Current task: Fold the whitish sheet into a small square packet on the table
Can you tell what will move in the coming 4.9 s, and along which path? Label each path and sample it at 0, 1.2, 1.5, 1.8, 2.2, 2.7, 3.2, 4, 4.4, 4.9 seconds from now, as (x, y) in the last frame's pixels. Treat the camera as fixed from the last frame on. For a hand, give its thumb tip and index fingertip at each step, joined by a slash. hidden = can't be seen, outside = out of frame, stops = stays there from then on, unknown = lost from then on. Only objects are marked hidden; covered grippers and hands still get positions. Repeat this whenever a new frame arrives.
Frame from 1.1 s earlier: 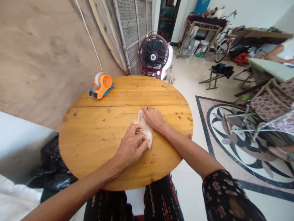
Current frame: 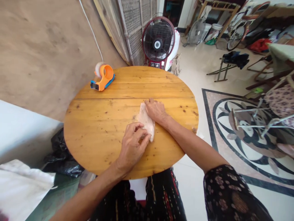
left hand: (148, 134)/(148, 136) (147, 134)/(149, 138) (141, 139)/(142, 125) (140, 138)/(139, 132) (142, 135)/(145, 135) (153, 140)/(149, 139) (144, 135)/(145, 139) (145, 136)/(145, 137) (145, 134)/(150, 131) (143, 131)/(149, 131)
right hand: (148, 105)/(147, 105) (152, 117)/(146, 120) (149, 121)/(144, 122) (149, 120)/(144, 121) (150, 120)/(144, 122) (151, 120)/(145, 122) (151, 120)/(145, 121) (151, 126)/(147, 130) (151, 127)/(148, 129) (146, 140)/(146, 128)

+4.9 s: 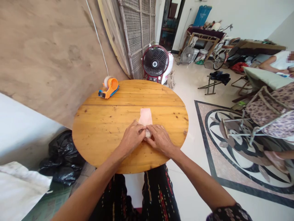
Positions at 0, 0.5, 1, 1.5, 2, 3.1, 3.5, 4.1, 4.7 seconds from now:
left hand: (143, 130)/(147, 130) (144, 139)/(149, 134) (144, 142)/(148, 137) (143, 142)/(148, 138) (143, 143)/(148, 139) (143, 142)/(149, 139) (143, 142)/(150, 137) (145, 139)/(150, 134) (144, 131)/(146, 129)
right hand: (145, 138)/(145, 128) (146, 140)/(144, 133) (152, 145)/(145, 132) (147, 117)/(137, 111) (146, 115)/(144, 117) (146, 128)/(143, 129) (148, 131)/(144, 136) (149, 143)/(145, 133) (146, 135)/(144, 130)

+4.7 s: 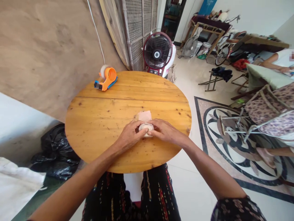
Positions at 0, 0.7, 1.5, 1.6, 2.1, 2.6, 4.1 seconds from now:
left hand: (146, 129)/(148, 127) (142, 127)/(145, 131) (136, 125)/(139, 126) (135, 126)/(139, 125) (141, 118)/(142, 122) (142, 117)/(142, 121) (144, 119)/(143, 116)
right hand: (149, 133)/(146, 128) (147, 137)/(146, 124) (147, 137)/(145, 125) (147, 137)/(145, 127) (147, 137)/(144, 125) (146, 137)/(143, 124) (145, 120)/(145, 121)

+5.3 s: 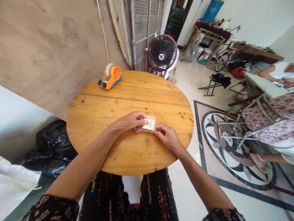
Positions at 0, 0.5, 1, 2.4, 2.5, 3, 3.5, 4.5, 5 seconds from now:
left hand: (149, 122)/(147, 121) (150, 122)/(146, 122) (149, 122)/(146, 122) (149, 122)/(148, 120) (149, 122)/(147, 122) (149, 121)/(146, 121) (147, 120)/(146, 116) (149, 120)/(154, 117) (147, 121)/(151, 111)
right hand: (155, 131)/(154, 130) (160, 118)/(158, 114) (151, 112)/(150, 114) (151, 120)/(146, 123) (150, 122)/(147, 124) (153, 136)/(149, 127) (149, 135)/(155, 113) (149, 130)/(154, 113) (150, 130)/(153, 113)

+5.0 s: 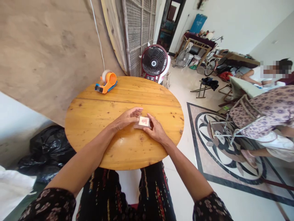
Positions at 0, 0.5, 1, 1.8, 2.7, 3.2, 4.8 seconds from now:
left hand: (141, 119)/(144, 111) (137, 118)/(140, 110) (142, 126)/(145, 111) (138, 131)/(143, 113) (140, 119)/(137, 121) (124, 121)/(124, 119) unknown
right hand: (144, 128)/(147, 114) (143, 131)/(148, 112) (144, 127)/(148, 112) (153, 126)/(151, 111) (149, 128)/(146, 121) (159, 124)/(156, 119) (154, 126)/(152, 117)

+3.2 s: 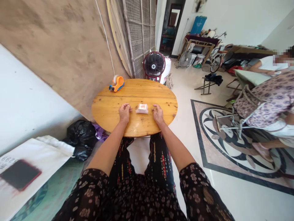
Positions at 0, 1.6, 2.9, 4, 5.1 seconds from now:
right hand: (155, 109)/(153, 105) (152, 110)/(149, 104) (153, 110)/(149, 107) (149, 112)/(147, 105) (147, 114)/(145, 107)

